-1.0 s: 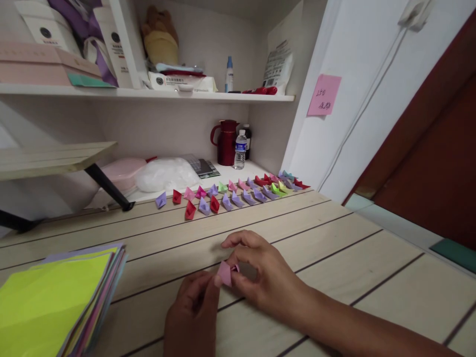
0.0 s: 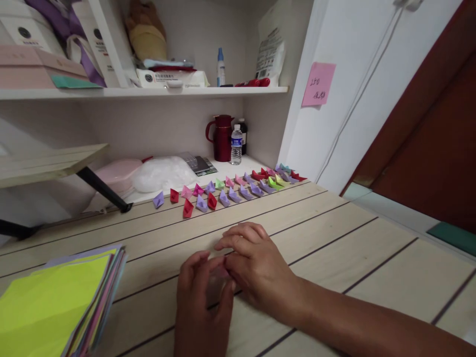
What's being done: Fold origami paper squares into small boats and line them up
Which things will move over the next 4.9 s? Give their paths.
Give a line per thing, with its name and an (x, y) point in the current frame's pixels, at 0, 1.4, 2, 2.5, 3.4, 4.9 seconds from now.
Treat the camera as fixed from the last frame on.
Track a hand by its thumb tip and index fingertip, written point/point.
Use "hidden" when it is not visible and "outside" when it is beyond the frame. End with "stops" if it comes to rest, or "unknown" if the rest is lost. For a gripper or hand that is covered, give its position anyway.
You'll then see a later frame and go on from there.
pink origami paper boat: (225, 270) (222, 269) (215, 296) (214, 311) (220, 290) (229, 286)
left hand: (222, 277)/(221, 262) (222, 275)/(214, 253) (207, 268)/(205, 254) (215, 287)/(210, 273) (212, 270)/(222, 292) (225, 285)/(228, 287)
right hand: (226, 267)/(225, 275) (227, 260)/(229, 271) (219, 277)/(205, 281) (210, 297)/(196, 299) (218, 285)/(222, 295) (237, 280)/(230, 286)

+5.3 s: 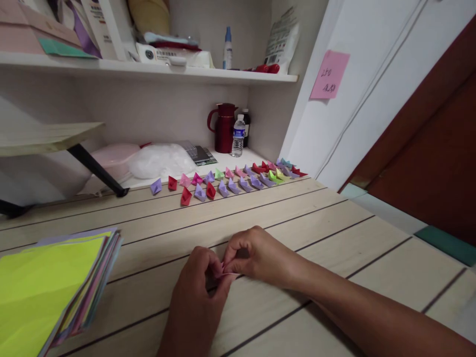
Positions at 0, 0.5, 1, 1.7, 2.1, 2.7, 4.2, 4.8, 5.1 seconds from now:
pink origami paper boat: (227, 273) (221, 269) (217, 262) (215, 258) (216, 255) (224, 281) outside outside outside
left hand: (224, 273)/(218, 277) (220, 270)/(216, 279) (216, 261)/(206, 243) (216, 260)/(213, 265) (218, 256)/(212, 262) (215, 267)/(213, 294) outside outside outside
right hand: (230, 271)/(224, 273) (219, 273)/(227, 277) (225, 266)/(217, 270) (220, 259)/(208, 238) (214, 264)/(222, 256) (226, 272)/(233, 273) outside/(294, 353) outside outside

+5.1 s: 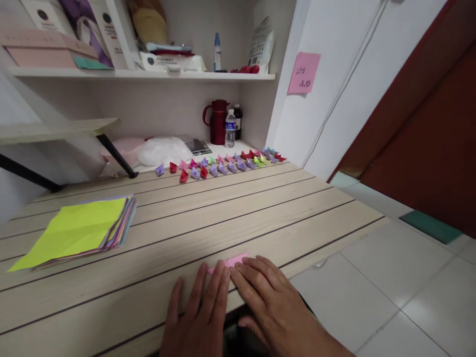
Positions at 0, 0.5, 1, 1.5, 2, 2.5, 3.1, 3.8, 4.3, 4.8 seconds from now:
pink origami paper boat: (229, 263) (227, 268) (225, 267) (230, 262) (230, 264) (229, 265) (236, 294) (197, 281) (218, 276) (224, 285)
left hand: (207, 309)/(230, 275) (201, 317)/(219, 275) (195, 312)/(202, 277) (211, 303)/(230, 272) unknown
right hand: (237, 320)/(229, 273) (244, 301)/(228, 274) (243, 303)/(227, 274) (242, 304)/(229, 273) (252, 308)/(242, 268) (252, 308)/(242, 263) (265, 295)/(248, 284) (248, 296)/(225, 256) (225, 272)/(239, 281) (230, 276)/(240, 272)

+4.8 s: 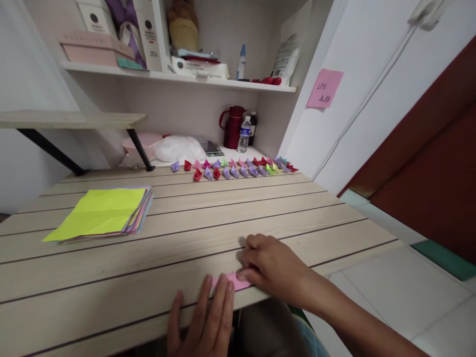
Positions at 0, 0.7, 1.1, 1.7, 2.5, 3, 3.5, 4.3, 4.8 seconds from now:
pink origami paper boat: (233, 282) (232, 279) (230, 280) (229, 282) (215, 201) (216, 204) (218, 205) (222, 211) (225, 212)
left hand: (211, 312)/(234, 287) (207, 328)/(226, 287) unknown
right hand: (239, 274)/(248, 272) (255, 315)/(236, 289) (254, 321)/(243, 282) (250, 290)/(247, 281) (230, 208)/(228, 208) (229, 209)/(224, 208) (230, 207)/(223, 207) (229, 209)/(227, 209) (226, 216)/(222, 212)

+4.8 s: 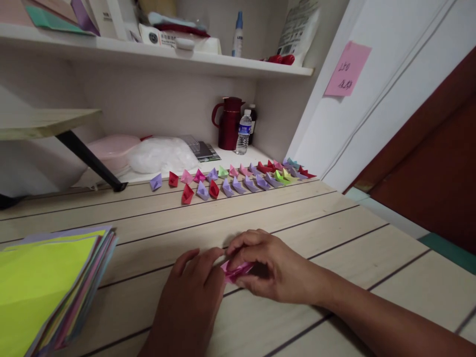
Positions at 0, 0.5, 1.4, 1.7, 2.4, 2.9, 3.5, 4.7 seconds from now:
pink origami paper boat: (234, 271) (233, 270) (235, 269) (235, 270) (241, 274) (242, 274) (239, 273) (236, 261)
left hand: (217, 274)/(224, 276) (217, 277)/(229, 281) (220, 278)/(232, 281) (221, 279)/(235, 282) (230, 282)/(240, 284) (227, 278)/(232, 273) (226, 274)/(234, 278) (218, 274)/(224, 281)
right hand: (238, 284)/(229, 277) (234, 265)/(233, 275) (239, 269)/(233, 276) (238, 269)/(234, 276) (245, 272)/(240, 278) (248, 278)/(241, 276) (240, 269)/(242, 275) (253, 265)/(240, 247)

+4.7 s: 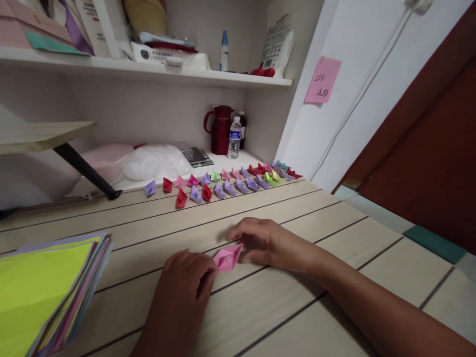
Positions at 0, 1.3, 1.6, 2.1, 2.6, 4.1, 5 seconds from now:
left hand: (211, 271)/(216, 278) (204, 270)/(214, 262) (206, 273)/(215, 267) (209, 272)/(218, 267) (208, 272)/(219, 266) (201, 272)/(210, 251) (193, 264)/(198, 238)
right hand: (242, 260)/(230, 244) (236, 249)/(235, 254) (234, 266)/(230, 263) (230, 271)/(225, 270) (230, 271)/(222, 266) (238, 255)/(229, 247) (235, 263)/(232, 253)

